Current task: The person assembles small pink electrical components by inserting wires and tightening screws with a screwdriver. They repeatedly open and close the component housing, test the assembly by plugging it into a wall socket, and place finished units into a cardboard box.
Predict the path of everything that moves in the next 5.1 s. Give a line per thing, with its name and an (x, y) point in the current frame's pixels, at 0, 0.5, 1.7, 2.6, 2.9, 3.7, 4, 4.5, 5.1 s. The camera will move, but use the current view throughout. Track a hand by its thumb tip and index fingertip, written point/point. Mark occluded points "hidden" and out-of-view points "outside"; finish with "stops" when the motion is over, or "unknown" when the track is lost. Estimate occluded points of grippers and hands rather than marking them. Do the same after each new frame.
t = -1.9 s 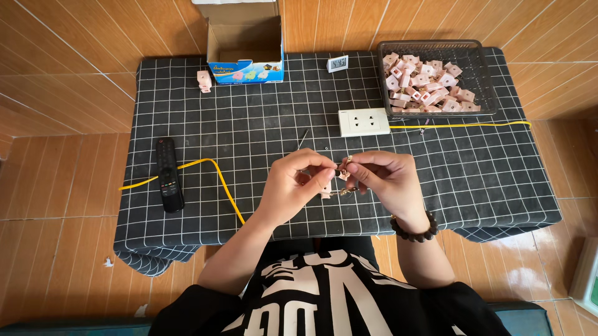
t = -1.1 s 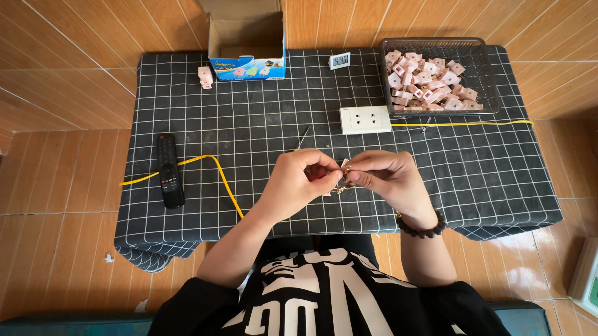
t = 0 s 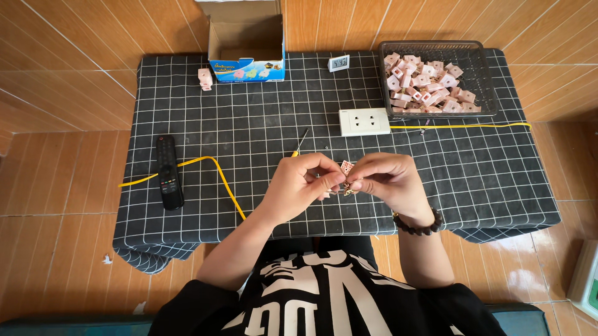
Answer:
brass plug prong: (349, 183) (351, 184) (352, 183) (352, 169) (352, 168) (347, 164) (346, 165) (352, 172) (345, 174)
right hand: (348, 184)/(349, 183) (351, 183)/(353, 185) (350, 181)/(351, 186) (350, 168)/(350, 169) (349, 168)/(351, 168) (342, 170)/(350, 169) (341, 167)/(347, 166) (344, 174)/(350, 174) (339, 180)/(347, 172)

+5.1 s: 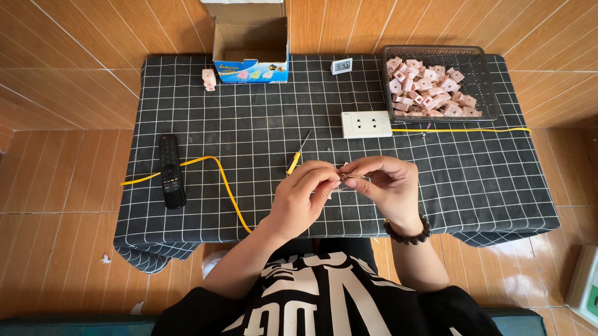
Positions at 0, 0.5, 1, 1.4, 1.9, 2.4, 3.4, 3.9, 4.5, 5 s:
brass plug prong: (349, 176) (351, 179) (351, 177) (349, 181) (347, 189) (347, 191) (351, 161) (352, 169) stops
brass plug prong: hidden (352, 195) (348, 195) (345, 194) (337, 212) (341, 213) (352, 187) (351, 186) hidden hidden
left hand: (336, 179)/(337, 179) (337, 183)/(342, 178) (339, 179)/(343, 176) (336, 180)/(337, 184) (335, 195)/(331, 196) (344, 192)/(342, 194) (336, 165)/(337, 169) (337, 167)/(339, 170) (349, 186)/(344, 165) (345, 173)/(347, 166)
right hand: (343, 182)/(352, 175) (347, 183)/(361, 181) (346, 179)/(359, 181) (343, 183)/(356, 190) (343, 194)/(339, 178) (344, 203)/(350, 189) (350, 167)/(351, 158) (346, 174)/(346, 165) (357, 169)/(352, 162) (352, 168)/(351, 160)

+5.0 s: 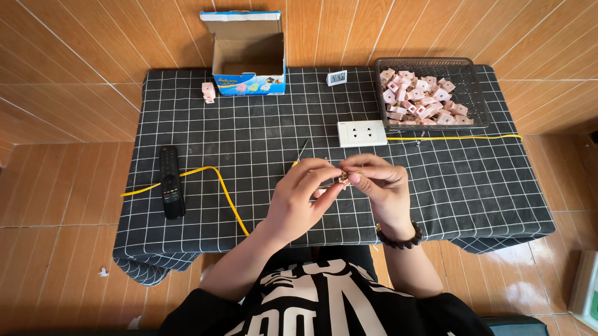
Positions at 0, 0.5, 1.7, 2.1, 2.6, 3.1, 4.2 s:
left hand: (339, 181)/(341, 174) (341, 179)/(342, 176) (328, 175)/(337, 173) (331, 185)/(339, 183) (327, 180)/(333, 179) (330, 184)/(329, 185) (330, 182)/(327, 189)
right hand: (346, 176)/(345, 168) (348, 173)/(348, 170) (343, 170)/(340, 169) (346, 174)/(342, 177) (337, 181)/(340, 173) (334, 181)/(337, 180) (336, 185)/(340, 187)

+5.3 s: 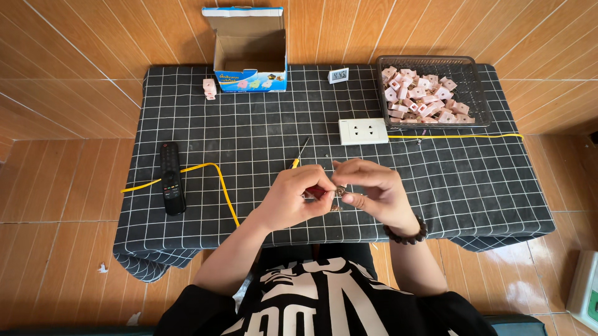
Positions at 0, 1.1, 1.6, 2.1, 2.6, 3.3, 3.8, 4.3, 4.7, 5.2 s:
brass plug prong: (341, 190) (342, 179) (340, 182) (340, 169) (329, 154) (304, 140) (314, 135) stops
brass plug prong: (335, 209) hidden hidden hidden (337, 176) (352, 157) (332, 173) (330, 167) (331, 171) (333, 171)
left hand: (333, 191)/(330, 197) (336, 183)/(339, 180) (335, 183)/(337, 182) (330, 176)/(332, 171) (322, 166)/(325, 160) (312, 157)/(327, 157) (327, 164)/(335, 154) (330, 162)/(332, 156) (330, 164)/(333, 159) (333, 165)/(336, 159)
right hand: (340, 198)/(334, 181) (344, 181)/(340, 176) (344, 180)/(340, 181) (344, 164)/(336, 160) (341, 175)/(337, 164) (348, 163)/(352, 139) (337, 174)/(331, 148) (347, 172)/(354, 159) (339, 175)/(348, 165) (339, 169)/(350, 149)

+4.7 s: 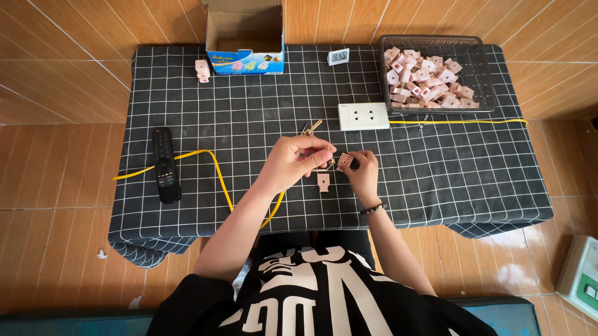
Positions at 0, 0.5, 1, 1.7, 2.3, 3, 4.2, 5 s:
yellow electrical cable: (218, 170) (218, 171) (218, 173) (219, 173) (219, 173) (219, 175) (220, 176) (230, 206)
pink plug housing base: (345, 161) (342, 161) (339, 165) (342, 167) (346, 157) (342, 166) (338, 184) (340, 185)
brass plug prong: (314, 126) (314, 124) (318, 125) (325, 129) (340, 136) (334, 145) (335, 164) (331, 168)
brass plug prong: (332, 162) (334, 162) hidden hidden (359, 140) (353, 147) (348, 165) (342, 161)
left hand: (331, 155)/(334, 149) (334, 155)/(338, 149) (335, 156)/(337, 149) (340, 157)/(344, 147) (335, 170)/(322, 127) (317, 145)/(326, 138) (341, 179)/(350, 158) (331, 167)/(335, 166)
right hand: (339, 164)/(348, 153) (340, 159)/(351, 137) (327, 177)/(337, 149) (333, 169)/(336, 154) (355, 150)/(351, 143) (348, 157)/(345, 151) (335, 172)/(333, 162) (342, 171)/(337, 162)

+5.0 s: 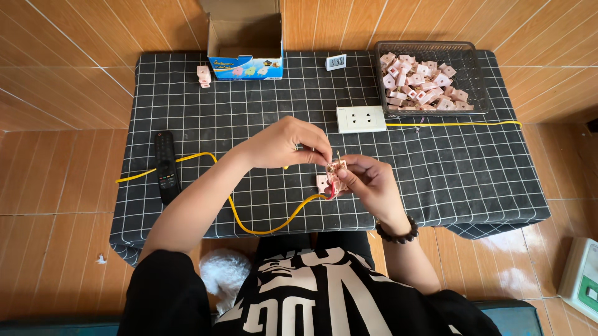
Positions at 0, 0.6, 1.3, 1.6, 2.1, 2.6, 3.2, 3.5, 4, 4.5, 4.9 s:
yellow electrical cable: (232, 205) (233, 204) (220, 175) (222, 175) (224, 173) (224, 173) (228, 172) stops
pink plug housing base: (336, 176) (339, 179) (345, 171) (347, 161) (360, 161) (357, 159) (366, 150) (365, 149) (361, 148) (360, 149) (363, 161)
pink plug cover with hole: (321, 184) (321, 184) (321, 184) (321, 184) (321, 182) (350, 173) (336, 184) (342, 191) (344, 197) (357, 164) (361, 164)
brass plug prong: (329, 166) (332, 167) (339, 159) (342, 152) (357, 151) (353, 151) (369, 136) (367, 134) (362, 134) (355, 141) hidden
brass plug prong: (340, 161) (342, 165) (348, 159) (353, 152) (365, 151) (362, 151) (378, 138) (376, 136) (370, 134) (363, 141) hidden
left hand: (330, 165)/(333, 164) (334, 167)/(337, 168) (341, 170)/(345, 137) (336, 151)/(339, 120) (318, 189)/(327, 183) (340, 192)/(353, 171) (332, 189)/(348, 167) (336, 195)/(352, 168) (337, 200)/(348, 173) (345, 182)/(356, 176) (355, 179)/(364, 175)
right hand: (340, 170)/(335, 163) (342, 174)/(337, 165) (338, 171)/(341, 159) (341, 161)/(345, 150) (356, 160)/(359, 149) (353, 162)/(357, 149) (369, 145)/(369, 137) (369, 145)/(368, 136) (363, 143)/(362, 135) (360, 153)/(362, 142) (358, 163)/(359, 145)

